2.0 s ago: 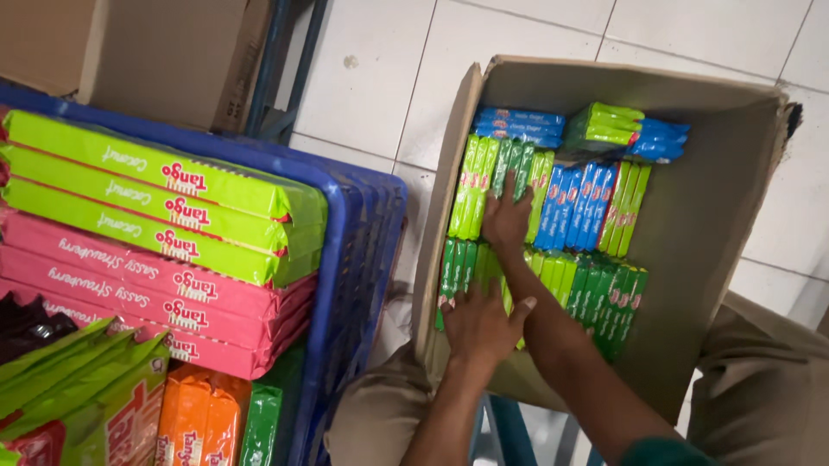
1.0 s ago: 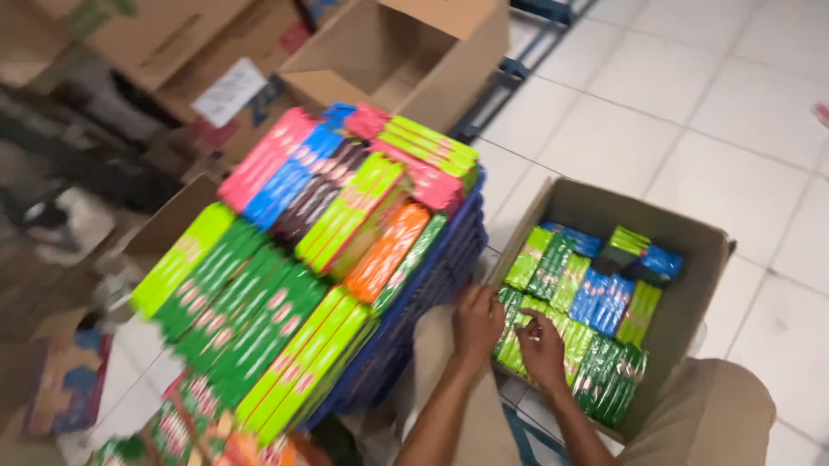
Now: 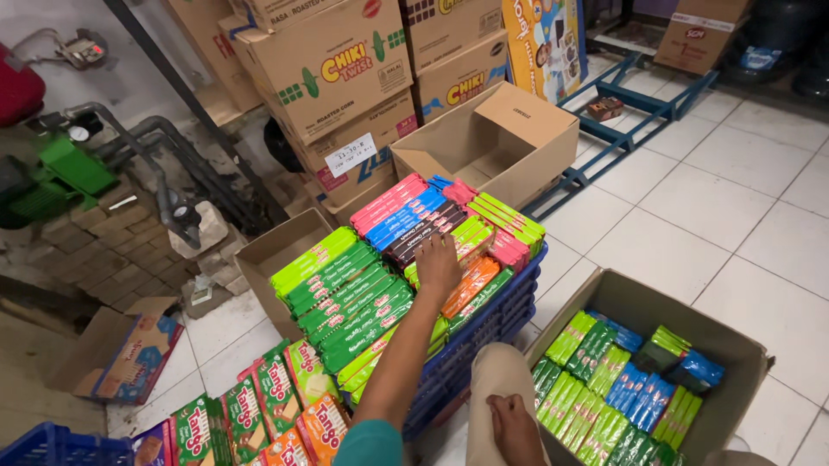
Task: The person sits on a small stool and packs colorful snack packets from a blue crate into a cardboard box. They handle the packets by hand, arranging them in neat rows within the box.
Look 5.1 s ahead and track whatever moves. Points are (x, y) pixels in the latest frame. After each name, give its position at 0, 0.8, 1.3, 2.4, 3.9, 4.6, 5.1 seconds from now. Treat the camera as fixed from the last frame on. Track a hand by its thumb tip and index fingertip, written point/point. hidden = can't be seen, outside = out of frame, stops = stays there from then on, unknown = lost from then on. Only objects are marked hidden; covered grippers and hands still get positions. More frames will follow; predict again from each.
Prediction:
lime green wafer packet bunch: (456, 247) (612, 312) (658, 362) (628, 362) (616, 357) stops
lime green wafer packet bunch: (376, 347) (376, 347) (376, 347) hidden (412, 322) (623, 395) (674, 379)
left hand: (463, 264)/(445, 237) (601, 314)/(582, 287) (596, 376)/(586, 353) (597, 374)/(590, 362) (413, 358)/(402, 319) (601, 392)/(587, 365) (585, 400)/(580, 383)
right hand: (491, 411)/(487, 400) (615, 345)/(641, 320) (642, 366)/(689, 356) (602, 375)/(621, 368) (475, 426)/(472, 407) (628, 400)/(665, 392) (654, 374)/(698, 368)

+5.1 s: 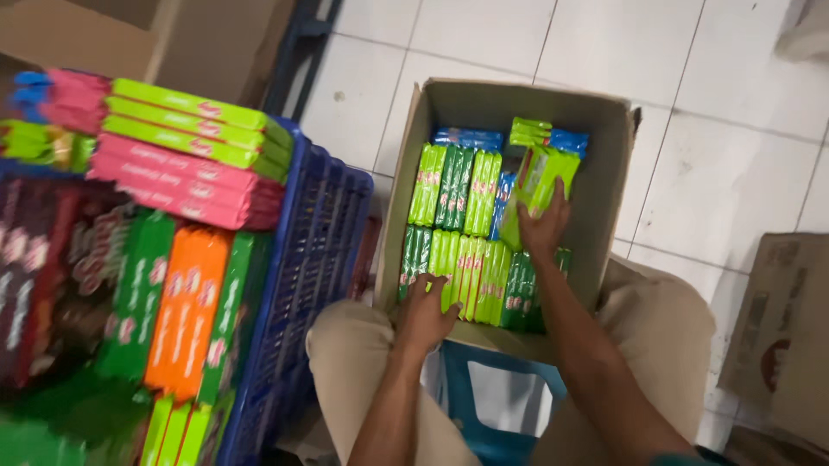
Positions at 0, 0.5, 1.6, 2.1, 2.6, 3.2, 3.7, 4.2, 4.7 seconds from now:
lime green wafer packet bunch: (540, 192) (519, 181) (512, 183) stops
dark green wafer packet bunch: outside outside outside outside outside (341, 445) (548, 233) (555, 167) (550, 171)
left hand: (457, 306)/(447, 281) (477, 303)/(464, 284) (337, 394)/(330, 385) (135, 463)/outside outside outside/(287, 410) (490, 314)/(480, 266) (483, 299)/(477, 268) (492, 300)/(486, 275)
right hand: (519, 205)/(561, 177) (500, 191)/(524, 173) (393, 370)/(387, 354) (355, 429)/(344, 432) (352, 427)/(344, 431) (411, 413)/(417, 322) (534, 250)/(586, 222) (538, 190)/(578, 170) (530, 183)/(555, 165)

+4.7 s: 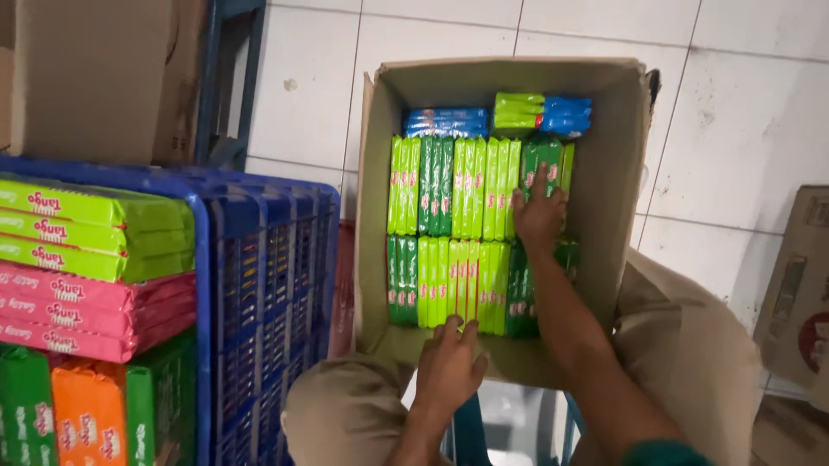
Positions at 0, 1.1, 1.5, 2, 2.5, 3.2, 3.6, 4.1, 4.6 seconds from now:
dark green wafer packet bunch: outside outside outside outside outside outside (619, 193) (589, 149) (577, 142)
left hand: (484, 357)/(475, 323) (402, 409)/(403, 402) outside outside outside outside/(454, 372) (501, 332)/(487, 290) (498, 331)/(491, 299) (503, 336)/(493, 306)
right hand: (518, 188)/(545, 164) (415, 319)/(406, 295) outside (334, 462)/(328, 451) outside/(316, 454) (501, 429)/(544, 361) (580, 216)/(647, 194) (563, 176)/(611, 137) (564, 158)/(596, 120)

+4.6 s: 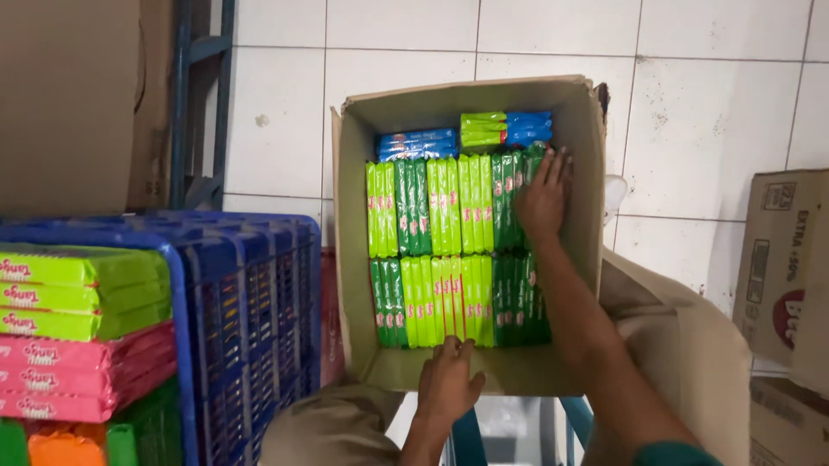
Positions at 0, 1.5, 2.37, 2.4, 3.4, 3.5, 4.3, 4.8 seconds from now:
dark green wafer packet bunch: (535, 175) (548, 190) stops
dark green wafer packet bunch: outside outside outside outside outside outside (399, 131) (404, 132)
left hand: (484, 373)/(472, 343) outside/(381, 462) outside outside outside outside/(322, 447) (386, 287)/(360, 252) (383, 292)/(363, 250)
right hand: (527, 187)/(553, 149) (419, 383)/(410, 368) outside outside outside outside/(406, 405) (426, 158)/(421, 111) (422, 149)/(393, 111)

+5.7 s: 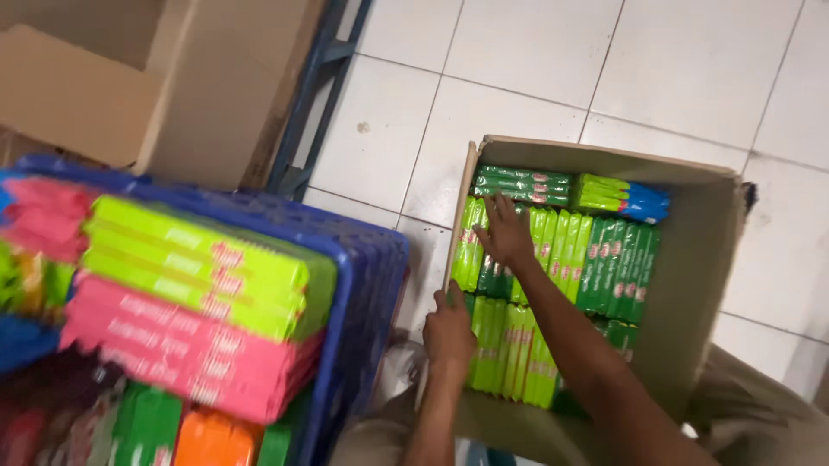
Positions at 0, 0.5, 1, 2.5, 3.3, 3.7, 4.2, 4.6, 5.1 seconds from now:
dark brown wafer packet bunch: (58, 408) (58, 408) (58, 408) outside (623, 347) (638, 353) (614, 359) stops
left hand: (453, 331)/(448, 283) (434, 373)/(446, 346) outside outside (519, 439)/(503, 416) (525, 445)/(507, 419) outside/(525, 441) outside (51, 435)/outside
right hand: (471, 228)/(482, 199) (484, 431)/(467, 424) outside outside/(595, 423) (594, 376)/(604, 341) (615, 365)/(619, 352) (539, 377)/(546, 370) outside outside

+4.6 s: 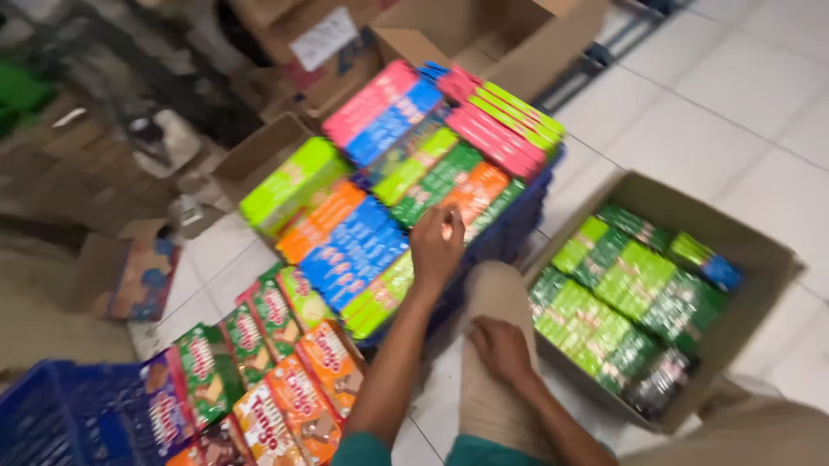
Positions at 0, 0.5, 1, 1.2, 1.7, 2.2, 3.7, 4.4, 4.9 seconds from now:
blue wafer packet bunch: (392, 123) (406, 119) (413, 129) (434, 135) (626, 310) (660, 329) (649, 351) (649, 351) hidden
pink wafer packet bunch: (368, 102) (368, 102) (368, 102) (368, 102) (368, 102) (368, 102) (368, 102) (368, 102) (389, 99)
left hand: (456, 211)/(459, 202) (407, 154)/(391, 122) (408, 158)/(390, 128) (429, 171)/(409, 138) (601, 325)/(588, 284) (567, 353)/(563, 343) (568, 345)/(569, 331) (400, 155)/(394, 143) (394, 126)/(375, 89)
right hand: (476, 324)/(479, 322) (464, 321)/(473, 325) (458, 315)/(465, 319) (462, 317)/(469, 309) (607, 329)/(660, 310) (644, 325)/(673, 310) (588, 321)/(593, 316) (468, 298)/(480, 302) (467, 294)/(480, 300)

